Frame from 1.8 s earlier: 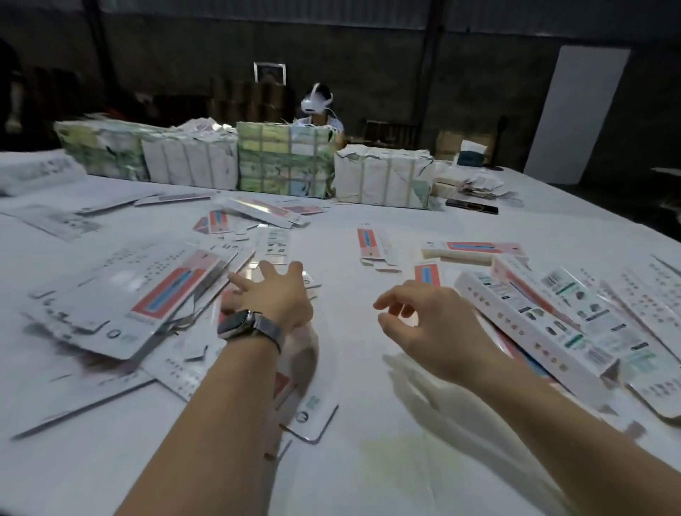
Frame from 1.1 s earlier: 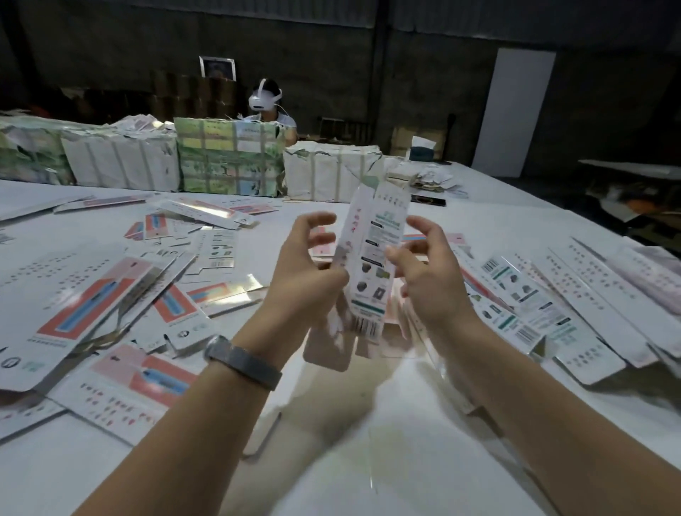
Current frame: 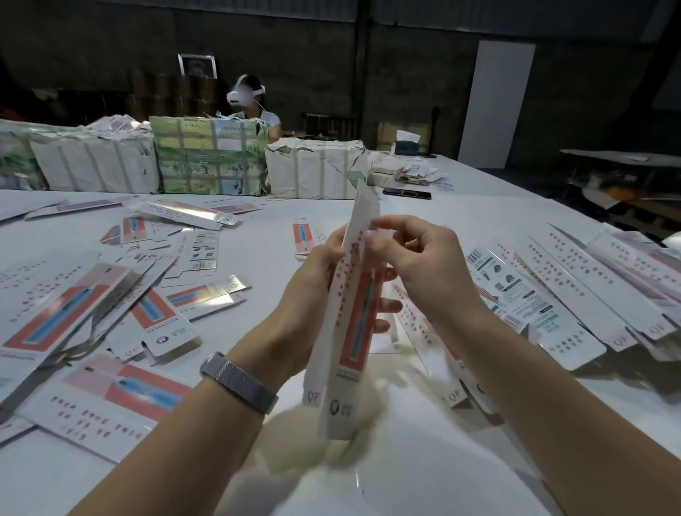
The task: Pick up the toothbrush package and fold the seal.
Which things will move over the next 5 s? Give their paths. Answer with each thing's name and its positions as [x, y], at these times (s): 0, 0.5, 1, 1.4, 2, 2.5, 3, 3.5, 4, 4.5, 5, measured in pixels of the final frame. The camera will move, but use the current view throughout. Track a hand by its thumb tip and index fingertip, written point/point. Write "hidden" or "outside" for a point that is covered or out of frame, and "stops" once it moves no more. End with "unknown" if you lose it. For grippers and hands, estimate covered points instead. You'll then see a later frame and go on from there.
pink and white toothbrush package: [349, 314] [367, 323] [348, 306] [363, 301] [363, 319] [377, 331] [383, 349] [367, 350] [353, 342] [385, 313] [545, 258]
left hand: [347, 247]/[383, 238] [380, 257]/[398, 233] [333, 220]/[383, 244] [331, 225]/[353, 229] [349, 241]/[342, 211] [365, 244]/[345, 204] [383, 260]/[376, 216] [384, 261]/[377, 213] [361, 252]/[359, 222] [347, 236]/[340, 215] [360, 232]/[359, 205]
right hand: [367, 230]/[368, 219] [400, 197]/[403, 235] [384, 218]/[367, 209] [376, 233]/[372, 200] [367, 242]/[361, 212] [386, 253]/[391, 203] [387, 238]/[378, 234] [397, 235]/[385, 236] [397, 208]/[366, 221] [344, 244]/[367, 191] [483, 198]/[506, 152]

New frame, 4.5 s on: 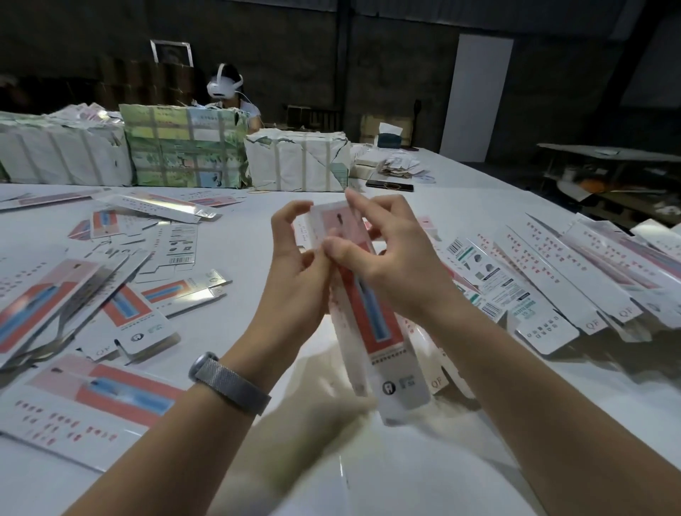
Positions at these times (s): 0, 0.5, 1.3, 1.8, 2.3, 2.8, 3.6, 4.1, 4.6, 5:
pink and white toothbrush package: [367, 303] [507, 248] hidden hidden hidden hidden hidden hidden hidden hidden
pink and white toothbrush package: [21, 314] [21, 314] [21, 314] [21, 314] [41, 330] [229, 218] [314, 302] [341, 323] [317, 299] [310, 311]
left hand: [329, 227]/[321, 205] [342, 221]/[340, 194] [275, 267]/[270, 238] [180, 292]/[160, 267] [147, 293]/[153, 254] [220, 202]/[227, 167] [321, 220]/[369, 249] [353, 228]/[379, 256] [290, 208]/[361, 237] [310, 210]/[301, 188]
right hand: [326, 235]/[348, 181] [464, 187]/[486, 141] [394, 229]/[384, 217] [267, 296]/[252, 291] [287, 297]/[271, 299] [298, 267]/[285, 250] [341, 209]/[342, 189] [362, 186]/[365, 224] [336, 211]/[335, 187] [330, 224]/[329, 186]

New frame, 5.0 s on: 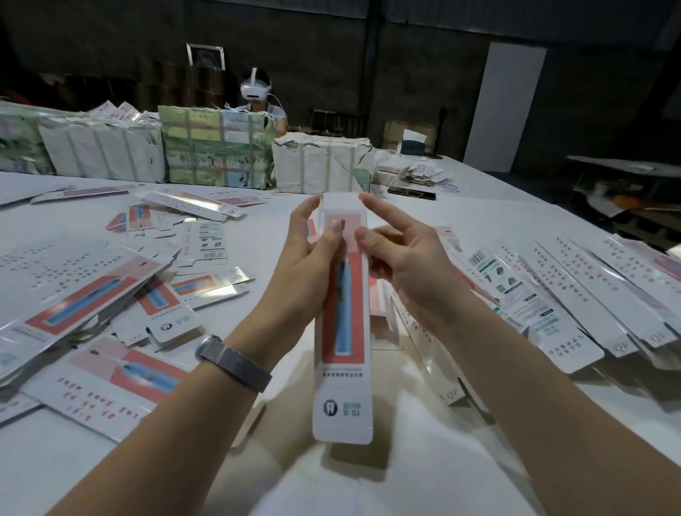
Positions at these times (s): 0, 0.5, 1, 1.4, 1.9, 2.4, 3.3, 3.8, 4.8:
pink and white toothbrush package: [344, 314] [352, 326] [360, 343] [363, 345] [350, 338] [368, 288] [676, 286] hidden hidden
left hand: [337, 215]/[329, 194] [345, 226]/[340, 200] [365, 242]/[365, 209] [369, 241]/[372, 204] [351, 229]/[358, 221] [312, 207]/[314, 189] [355, 244]/[374, 245] [260, 294]/[247, 262] [210, 267]/[213, 251]
right hand: [355, 230]/[356, 193] [368, 238]/[372, 200] [372, 218]/[370, 229] [379, 216]/[373, 228] [387, 203]/[355, 216] [329, 262]/[344, 198] [601, 231]/[603, 223] [328, 262]/[320, 253] [314, 279]/[301, 278]

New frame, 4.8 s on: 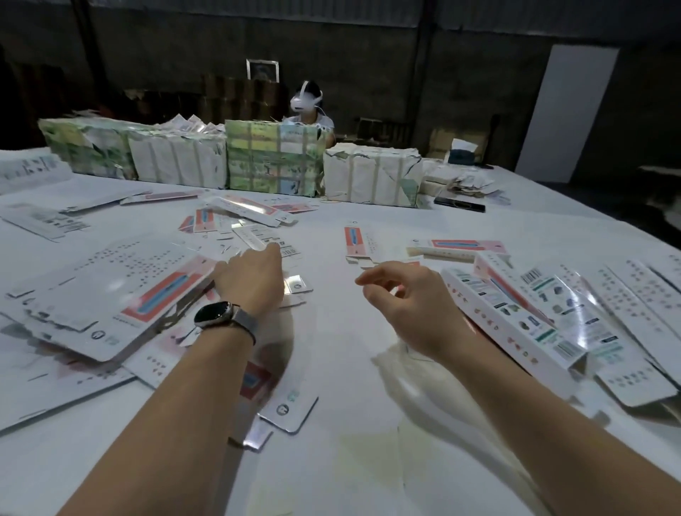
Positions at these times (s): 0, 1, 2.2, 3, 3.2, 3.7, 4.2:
pink and white toothbrush package: [261, 250] [395, 300] [409, 304] [412, 337] [405, 349] stops
left hand: [268, 269]/[272, 254] [399, 227]/[441, 258] [388, 234]/[423, 265] [402, 244]/[387, 211] [414, 254]/[409, 221] [415, 253]/[411, 228] [423, 262]/[420, 228]
right hand: [365, 286]/[354, 284] [425, 212]/[423, 220] [438, 219]/[440, 202] [418, 242]/[432, 218] [421, 229]/[422, 232] [422, 225]/[419, 244] [424, 239]/[419, 248]

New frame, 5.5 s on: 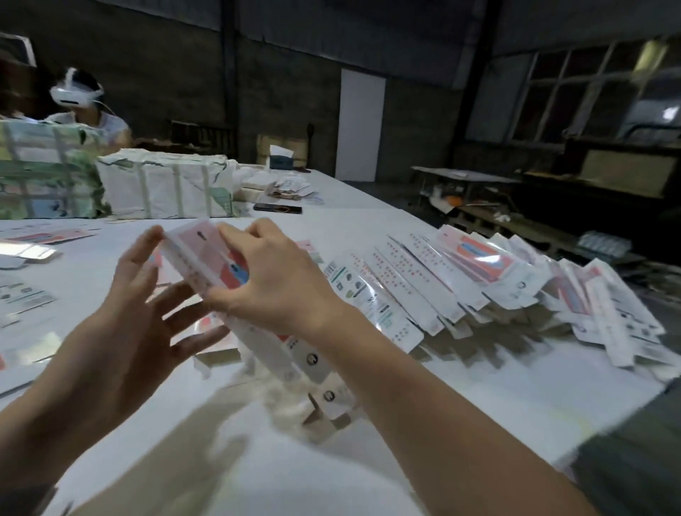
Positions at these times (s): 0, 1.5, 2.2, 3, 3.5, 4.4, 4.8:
pink and white toothbrush package: [16, 362] [4, 389] [80, 344] [204, 311] [199, 346] [204, 358] [216, 370]
left hand: [152, 254]/[164, 223] [125, 349]/[112, 349] [165, 350]/[141, 280] [184, 280]/[191, 218] [206, 280]/[216, 236] [180, 289]/[177, 226] [197, 292]/[186, 242]
right hand: [200, 288]/[213, 235] [171, 331]/[157, 336] [187, 302]/[171, 293] [205, 232]/[197, 212] [204, 236]/[216, 252] [217, 254]/[198, 247] [228, 267]/[224, 244]

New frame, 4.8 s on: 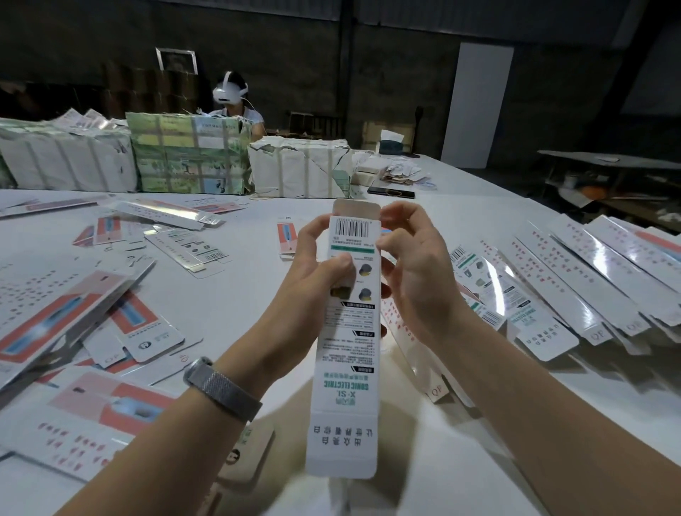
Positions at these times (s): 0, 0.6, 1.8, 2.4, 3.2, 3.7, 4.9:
pink and white toothbrush package: [348, 335] [355, 353] [345, 324] [526, 241] hidden hidden hidden
pink and white toothbrush package: [104, 426] [104, 426] [104, 426] [104, 426] [104, 426] [157, 417] [273, 326]
left hand: [351, 260]/[344, 213] [372, 266]/[355, 207] [340, 241]/[330, 203] [331, 219]/[326, 181] [265, 416]/[321, 363] [222, 442]/[251, 391] [309, 222]/[336, 231]
right hand: [380, 239]/[376, 218] [377, 230]/[370, 233] [391, 194]/[351, 200] [495, 188]/[502, 150] [385, 265]/[377, 260] [303, 294]/[292, 296] [315, 234]/[311, 211]

